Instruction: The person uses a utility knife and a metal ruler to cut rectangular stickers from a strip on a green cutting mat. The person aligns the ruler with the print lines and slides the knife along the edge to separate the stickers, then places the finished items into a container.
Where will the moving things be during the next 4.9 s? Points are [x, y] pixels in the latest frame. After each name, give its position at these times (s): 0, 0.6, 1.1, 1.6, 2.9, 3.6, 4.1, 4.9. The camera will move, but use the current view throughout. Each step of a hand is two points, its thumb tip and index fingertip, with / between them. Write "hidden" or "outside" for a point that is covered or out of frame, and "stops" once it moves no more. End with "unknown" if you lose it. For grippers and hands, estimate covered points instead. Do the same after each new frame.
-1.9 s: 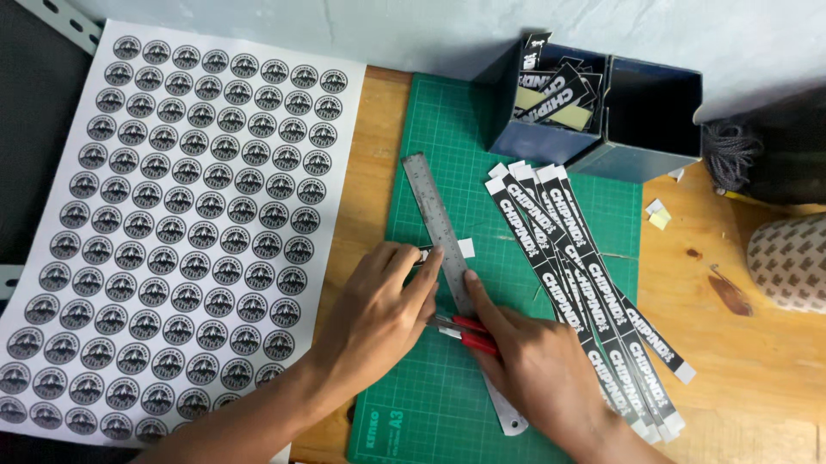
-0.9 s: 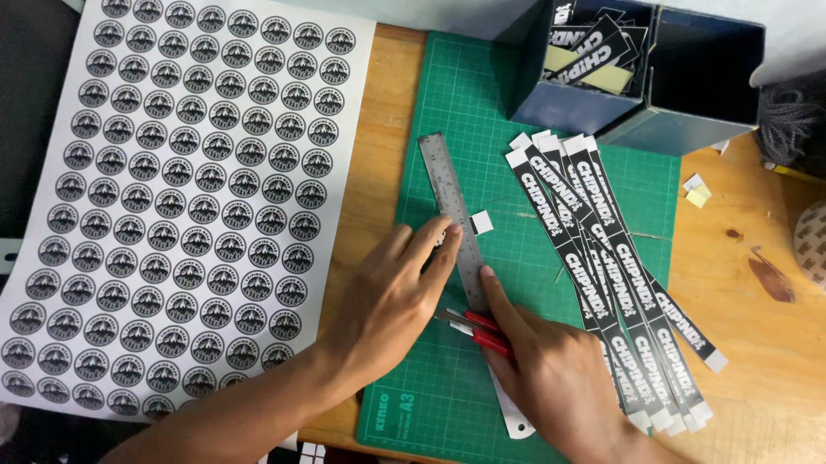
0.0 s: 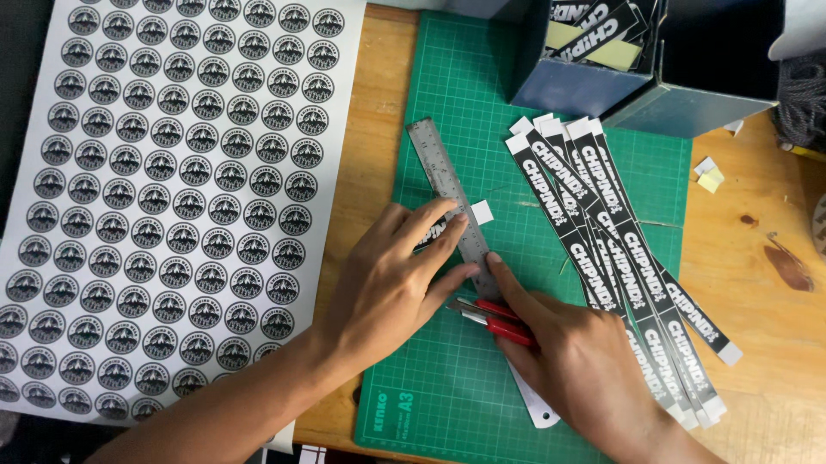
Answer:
red utility knife: [505, 324] [503, 324] [549, 258] [516, 256] [548, 278] [528, 285] stops
small white paper tab: [481, 213] [481, 213] [481, 213] [481, 213] [481, 213] [480, 213] [475, 217] [521, 229]
left hand: [476, 263]/[461, 222] [484, 269]/[466, 219] [499, 292]/[464, 225] [498, 290]/[460, 225] [488, 286]/[454, 240] [482, 283]/[453, 245] [482, 284]/[452, 251] [434, 249]/[457, 222]
right hand: [503, 334]/[492, 260] [498, 331]/[493, 259] [535, 287]/[544, 221] [519, 279]/[508, 216] [556, 308]/[550, 256] [488, 225]/[492, 173] [483, 218]/[482, 213] [532, 230]/[515, 216]

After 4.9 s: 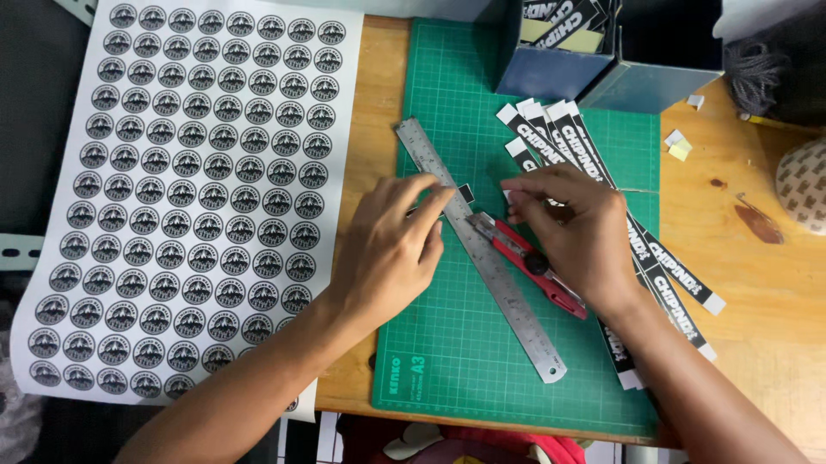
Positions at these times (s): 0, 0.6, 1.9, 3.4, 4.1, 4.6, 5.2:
short black CHIPINDO sticker: [441, 204] [423, 208] [447, 198] [533, 90] [612, 13] [582, 18] [567, 23]
small white paper tab: [508, 197] [662, 148] hidden hidden hidden hidden hidden
left hand: [433, 219]/[451, 192] [424, 225]/[403, 207] [432, 210]/[444, 171] [458, 221]/[442, 177] [468, 228]/[454, 174] [460, 229]/[449, 178] [457, 231]/[446, 177]
right hand: [519, 197]/[503, 186] [668, 147]/[671, 141] [486, 199]/[478, 175] [588, 65]/[595, 70] [641, 31]/outside [559, 217]/[551, 207] [600, 82]/[582, 4]

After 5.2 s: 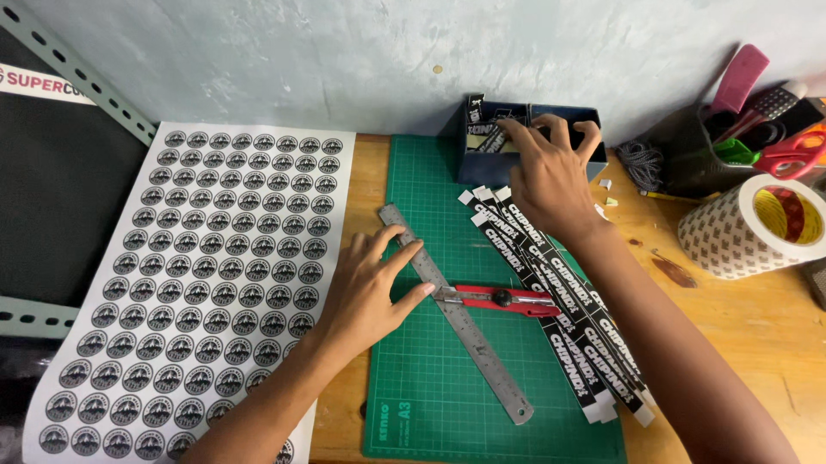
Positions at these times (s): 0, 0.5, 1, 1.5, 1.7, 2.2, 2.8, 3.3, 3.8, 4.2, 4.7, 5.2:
metal ruler: [452, 308] [452, 308] [452, 308] [459, 313] [459, 313] [460, 312] [460, 312] [460, 312] [460, 312] [460, 312] [470, 302] [481, 300]
red utility knife: [499, 299] [499, 299] [492, 292] [521, 252] [524, 249] [522, 249] [521, 246] [577, 202] [512, 237] [501, 243] [474, 290] [488, 278]
long black CHIPINDO sticker strip: hidden hidden hidden hidden hidden [535, 278] [544, 287] [548, 270] [423, 294] [375, 274] [357, 251] [347, 277]
small white paper tab: hidden hidden hidden hidden hidden [475, 198] [508, 168] [542, 137] [495, 198] [468, 233] [459, 212] [446, 247]
left hand: [430, 289]/[418, 247] [433, 286]/[422, 248] [427, 284]/[424, 251] [430, 294]/[434, 256] [429, 296]/[435, 258] [431, 296]/[437, 262] [437, 299]/[439, 268] [449, 299]/[456, 278] [431, 295]/[433, 298] [376, 266]/[365, 284] [355, 246]/[349, 263] [358, 274]/[354, 280]
right hand: [525, 175]/[502, 127] [529, 209]/[506, 191] [501, 310]/[499, 284] [513, 273]/[536, 269] [516, 269]/[539, 262] [518, 274]/[534, 252] [515, 273]/[526, 243] [547, 218]/[555, 231] [487, 238]/[493, 252] [483, 257]/[505, 243] [470, 310]/[476, 272] [483, 307]/[486, 259]

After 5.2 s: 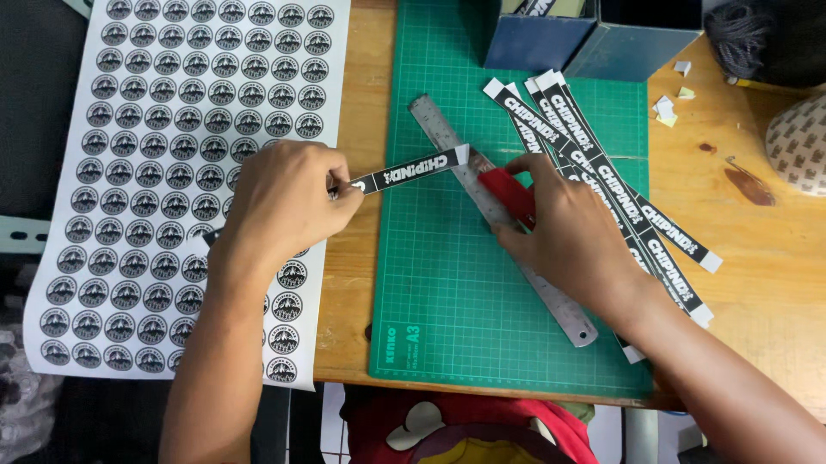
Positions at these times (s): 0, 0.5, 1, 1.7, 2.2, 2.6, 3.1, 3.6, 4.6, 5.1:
metal ruler: [501, 220] [531, 178] [474, 229] [469, 226] stops
red utility knife: [511, 195] [555, 171] [489, 215] [496, 246] [500, 244] [501, 242] stops
long black CHIPINDO sticker strip: [342, 191] [352, 200] [346, 198] [339, 227] [340, 227] [343, 223] stops
small white paper tab: [462, 155] [472, 148] [477, 171] [465, 170] stops
left hand: [355, 188]/[350, 194] [368, 188]/[370, 148] [423, 208]/[444, 190] [414, 195]/[444, 163] [457, 192]/[452, 159] [456, 193]/[451, 161] [458, 191]/[449, 159] [457, 191]/[450, 159] [463, 198]/[446, 156] [461, 199]/[446, 156]
right hand: [503, 229]/[512, 171] [531, 198]/[551, 186] [477, 235]/[467, 184] [479, 276]/[462, 201] [481, 283]/[463, 202] [488, 282]/[464, 203] [489, 283]/[467, 204] [489, 283]/[467, 204] [496, 278]/[470, 199] [493, 279]/[470, 198]

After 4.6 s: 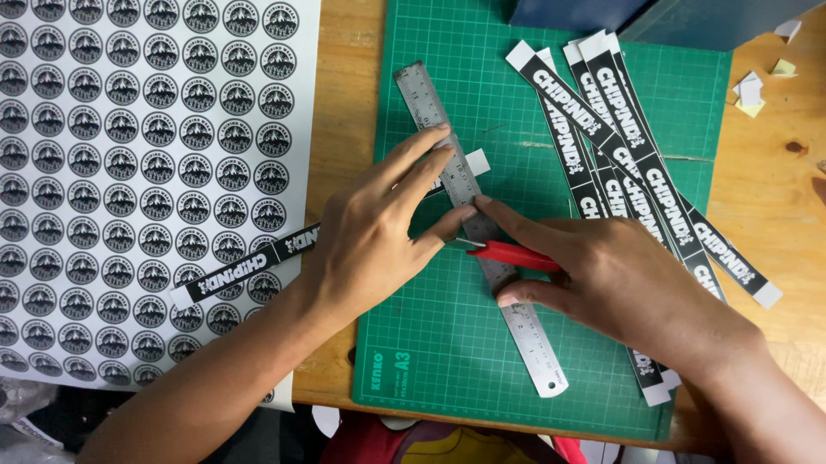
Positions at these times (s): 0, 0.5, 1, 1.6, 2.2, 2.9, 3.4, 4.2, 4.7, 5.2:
red utility knife: [519, 256] [518, 256] [556, 173] [521, 210] [498, 207] [567, 158] [498, 123] stops
small white paper tab: [476, 162] [476, 162] [476, 162] [476, 162] [476, 162] [476, 162] [476, 162] [471, 165] [465, 167] [531, 144]
left hand: [470, 204]/[451, 149] [467, 205]/[451, 150] [489, 231]/[449, 154] [496, 242]/[449, 154] [491, 237]/[450, 182] [489, 243]/[442, 188] [489, 246]/[446, 186] [484, 248]/[449, 183] [486, 247]/[445, 186] [487, 248]/[449, 190]
right hand: [504, 302]/[480, 202] [500, 302]/[480, 201] [587, 200]/[547, 151] [525, 239]/[518, 170] [503, 258]/[490, 184] [561, 195]/[584, 200] [482, 196]/[484, 130] [468, 186]/[458, 127] [467, 166]/[448, 119] [538, 142]/[524, 131]

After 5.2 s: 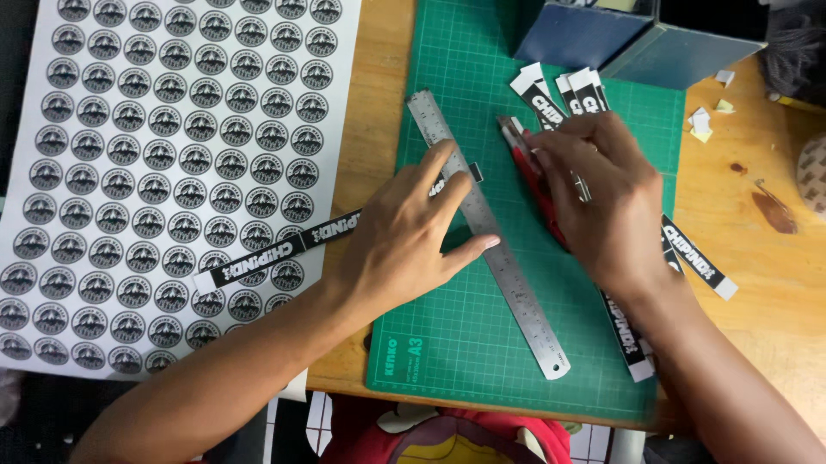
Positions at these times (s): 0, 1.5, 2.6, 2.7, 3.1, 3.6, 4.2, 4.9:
metal ruler: [487, 233] [495, 232] [533, 221] [535, 223] [544, 226] [503, 226] [473, 249] [470, 247]
red utility knife: [536, 184] [538, 162] [539, 200] [541, 202] [560, 199] [540, 222] [488, 254] [480, 281]
long black CHIPINDO sticker strip: [338, 227] [335, 204] [350, 190] [351, 190] [372, 195] [411, 192] [424, 188] [415, 192]
left hand: [496, 240]/[464, 187] [431, 179]/[450, 164] [453, 192]/[464, 188] [448, 193]/[466, 187] [453, 209]/[476, 179] [431, 180]/[443, 154] [429, 187]/[440, 175] [460, 208]/[452, 160]
right hand: [542, 147]/[531, 136] [542, 187]/[556, 158] [533, 227]/[551, 193] [534, 226]/[554, 194] [543, 225]/[550, 202] [514, 234]/[509, 194] [469, 256]/[476, 198] [469, 287]/[473, 214]

